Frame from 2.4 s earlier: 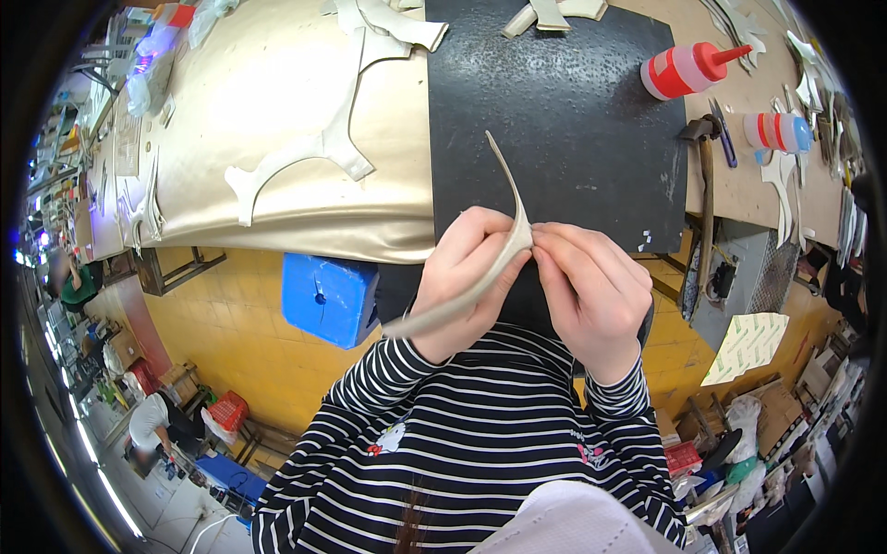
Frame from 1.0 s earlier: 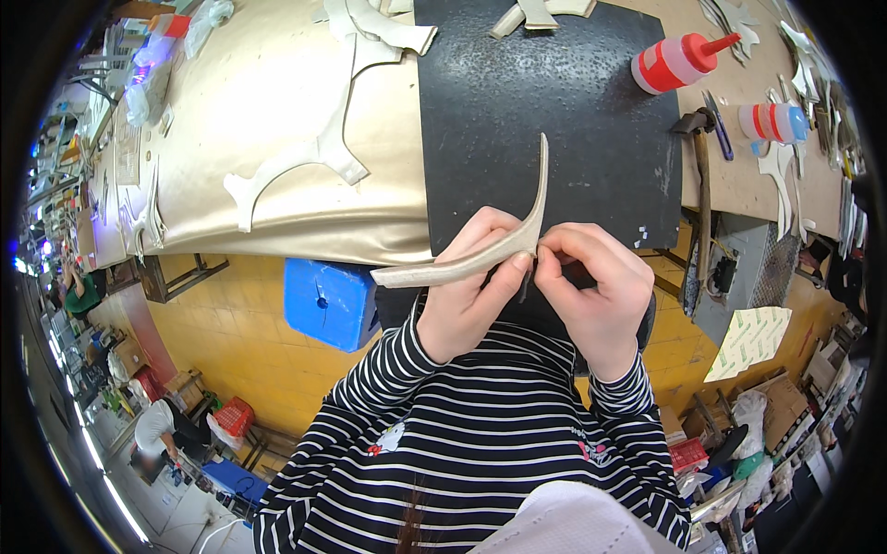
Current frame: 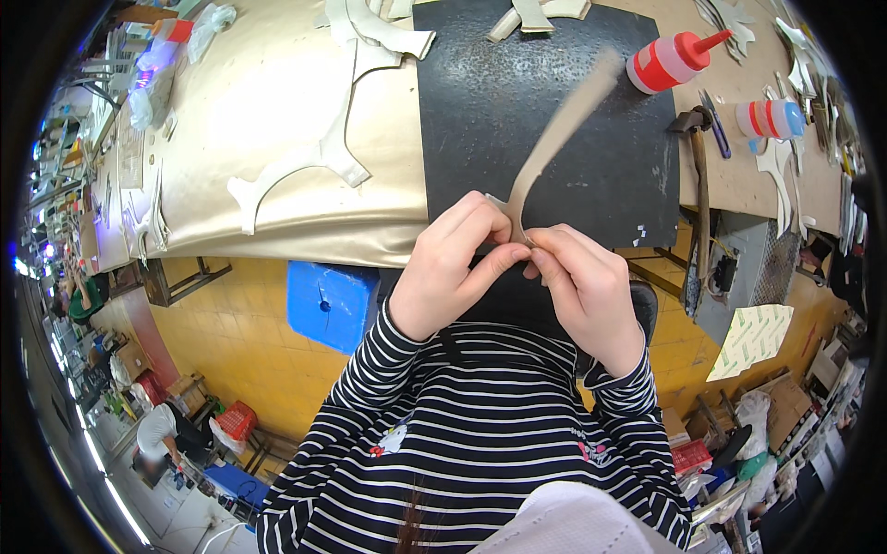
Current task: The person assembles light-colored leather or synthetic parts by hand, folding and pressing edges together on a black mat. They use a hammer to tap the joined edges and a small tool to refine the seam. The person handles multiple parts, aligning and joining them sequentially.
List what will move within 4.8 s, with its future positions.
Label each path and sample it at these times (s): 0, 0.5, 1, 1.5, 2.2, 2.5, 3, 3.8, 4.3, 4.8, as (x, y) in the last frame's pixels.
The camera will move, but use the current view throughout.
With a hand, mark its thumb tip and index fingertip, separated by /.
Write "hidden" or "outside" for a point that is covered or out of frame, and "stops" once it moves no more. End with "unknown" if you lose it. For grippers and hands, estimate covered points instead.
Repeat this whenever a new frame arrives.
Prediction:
branched cream leather piece: (516, 215) (530, 228) (511, 147) (528, 235) (535, 235) (537, 253) (530, 234) (518, 211) (488, 180) (353, 233)
purple thread snips: (717, 126) (717, 126) (717, 126) (717, 126) (717, 126) (717, 126) (717, 126) (717, 126) (716, 121) (750, 189)
left hand: (521, 248)/(500, 240) (519, 244)/(517, 239) (522, 234)/(513, 226) (509, 215)/(518, 208) (508, 214)/(521, 199) (516, 222)/(526, 220) (521, 255)/(517, 229) (517, 232)/(517, 253) (473, 193)/(483, 214) (344, 250)/(361, 255)
right hand: (533, 256)/(528, 240) (535, 256)/(534, 250) (541, 239)/(545, 242) (538, 222)/(528, 232) (542, 218)/(522, 224) (547, 229)/(528, 249) (549, 252)/(541, 253) (534, 256)/(538, 248) (727, 125)/(725, 115) (758, 179)/(748, 162)

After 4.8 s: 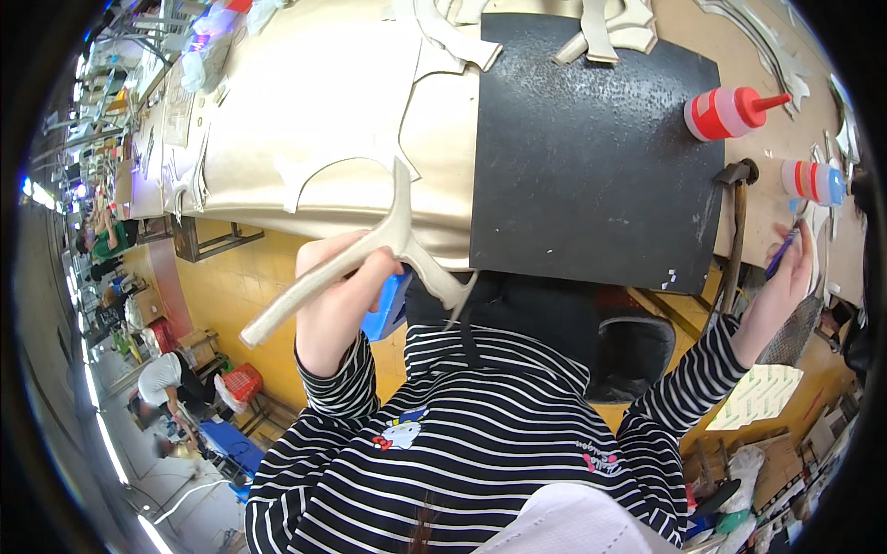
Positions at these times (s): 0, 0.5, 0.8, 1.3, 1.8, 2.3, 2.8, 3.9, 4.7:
branched cream leather piece: (396, 233) (534, 220) (531, 218) (534, 219) (536, 219) (537, 216) (535, 215) (511, 210) (515, 212)
purple thread snips: (783, 249) (582, 249) (552, 241) (551, 236) (551, 236) (551, 232) (552, 228) (532, 227) (527, 227)
left hand: (386, 248)/(401, 255) (537, 225)/(540, 240) (533, 228)/(536, 240) (536, 230)/(537, 242) (540, 227)/(539, 239) (541, 229)/(528, 240) (536, 226)/(525, 238) (513, 222)/(511, 226) (518, 223)/(510, 229)
right hand: (792, 241)/(785, 221) (570, 253)/(583, 227) (563, 258)/(565, 238) (562, 254)/(565, 236) (563, 253)/(562, 235) (563, 258)/(560, 230) (564, 244)/(562, 231) (549, 238)/(547, 227) (545, 239)/(538, 230)

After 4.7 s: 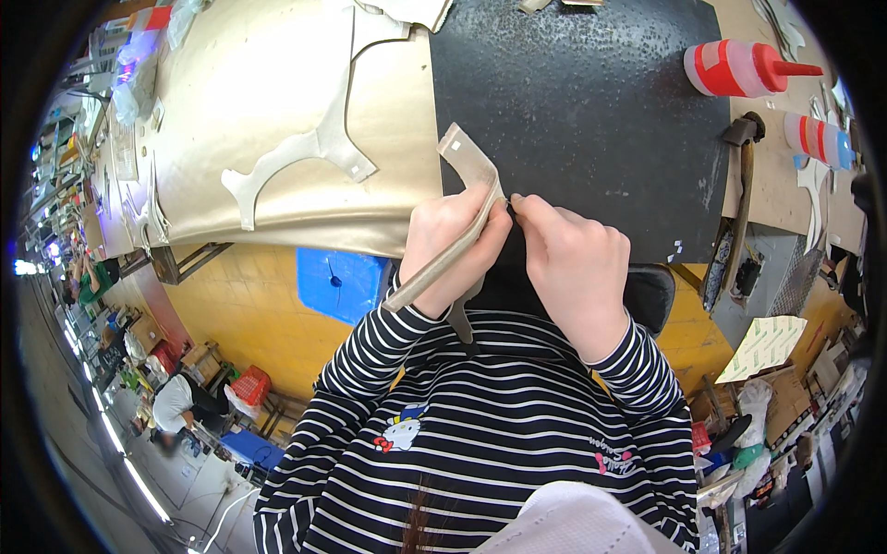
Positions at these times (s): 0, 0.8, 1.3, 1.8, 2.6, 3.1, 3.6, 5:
branched cream leather piece: (493, 191) (492, 191) (496, 191) (495, 191) (476, 198) (476, 202) (474, 203) (500, 295)
purple thread snips: (510, 206) (511, 206) (512, 204) (516, 211) (522, 223) (520, 220) (519, 218) (571, 343)
left hand: (499, 204)/(491, 212) (497, 206)/(489, 207) (500, 202)/(492, 210) (497, 205)/(492, 213) (478, 214)/(478, 221) (479, 218)/(474, 219) (474, 219)/(474, 234) (516, 323)/(490, 344)
right hand: (533, 218)/(524, 209) (528, 215)/(524, 204) (532, 212)/(525, 204) (531, 217)/(530, 220) (521, 223)/(519, 206) (512, 222)/(514, 210) (512, 220)/(515, 205) (514, 341)/(537, 327)

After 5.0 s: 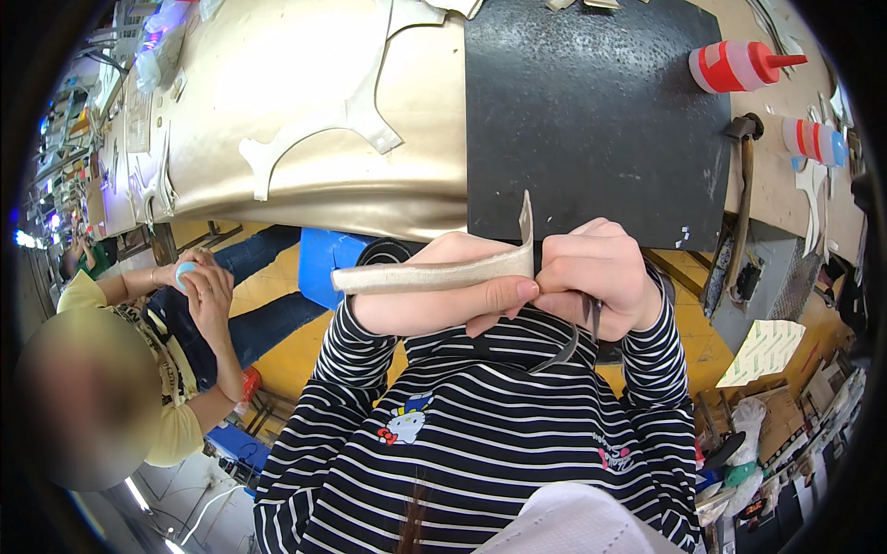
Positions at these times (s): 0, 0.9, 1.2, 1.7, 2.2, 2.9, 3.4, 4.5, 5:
branched cream leather piece: (521, 262) (563, 205) (566, 214) (576, 219) (640, 201) (637, 159) (581, 205) (574, 232) (574, 268)
purple thread snips: (590, 312) (603, 268) (567, 283) (588, 281) hidden hidden (625, 237) (618, 265) (637, 248)
left hand: (537, 287)/(508, 313) (537, 237)/(539, 210) (530, 242)/(540, 220) (539, 246)/(550, 236) (609, 252)/(609, 236) (605, 208)/(599, 194) (558, 203)/(561, 187) (553, 221)/(553, 210) (553, 234)/(559, 224)
right hand: (533, 309)/(556, 295) (555, 243)/(558, 242) (553, 253)/(557, 246) (558, 272)/(570, 259) (619, 234)/(619, 235) (599, 194)/(609, 205) (580, 215)/(586, 214) (564, 240)/(573, 241) (578, 251)/(580, 248)

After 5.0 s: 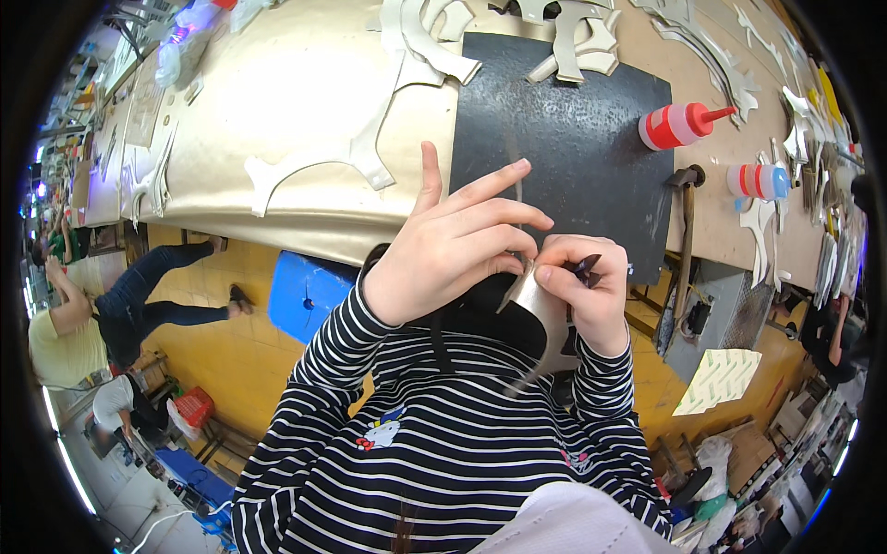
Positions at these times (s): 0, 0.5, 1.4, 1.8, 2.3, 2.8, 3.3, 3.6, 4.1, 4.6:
branched cream leather piece: (532, 288) (539, 302) (558, 316) (565, 247) (542, 255) (439, 217) (500, 264) (527, 237) (527, 229) (573, 227)
purple thread snips: (583, 270) (583, 287) (598, 262) (634, 261) (631, 271) (693, 290) (520, 265) (529, 267) (536, 260) (584, 294)
left hand: (515, 262)/(520, 252) (524, 285)/(515, 277) (522, 287)/(533, 292) (541, 308)/(546, 234) (514, 249)/(525, 238) (419, 211)/(418, 205) (492, 260)/(495, 245) (503, 268)/(507, 250) (508, 268)/(511, 243) (568, 259)/(574, 241)
right hand: (535, 273)/(537, 272) (539, 289)/(538, 290) (570, 292)/(547, 305) (589, 250)/(571, 261) (566, 253)/(594, 224) (724, 268)/(730, 243) (515, 277)/(515, 238) (524, 280)/(525, 240) (529, 273)/(524, 231) (582, 258)/(574, 227)

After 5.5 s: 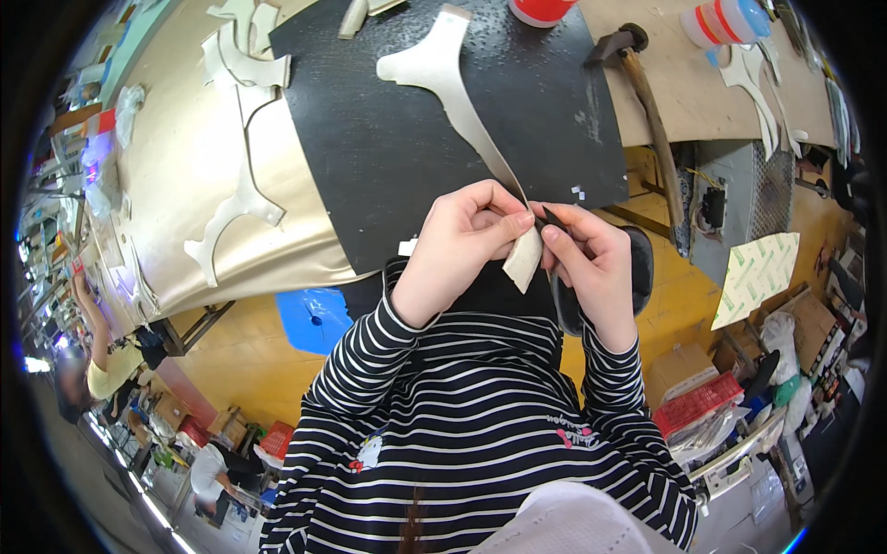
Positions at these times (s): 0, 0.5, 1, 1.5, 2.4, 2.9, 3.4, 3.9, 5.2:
branched cream leather piece: (527, 211) (553, 190) (551, 190) (550, 189) (445, 208) (402, 285) (380, 181) stops
purple thread snips: (554, 224) (581, 227) (577, 223) (577, 220) (682, 99) (675, 93) stops
wooden-handled hammer: (649, 108) (649, 108) (649, 108) (649, 108) (649, 108) (649, 108) (649, 108) (649, 108) (731, 93)
left hand: (528, 214)/(526, 216) (556, 212)/(551, 207) (555, 214)/(551, 208) (556, 215)/(551, 209) (430, 232)/(426, 199) (381, 272)/(402, 250) (376, 194)/(365, 161) (389, 206)/(380, 174) (385, 207)/(327, 157)
right hand: (545, 227)/(531, 205) (576, 223)/(569, 206) (575, 228)/(565, 209) (574, 226)/(567, 208) (678, 108)/(682, 78) (433, 252)/(401, 214) (459, 163)/(439, 132) (425, 199)/(391, 164) (713, 90)/(703, 92)

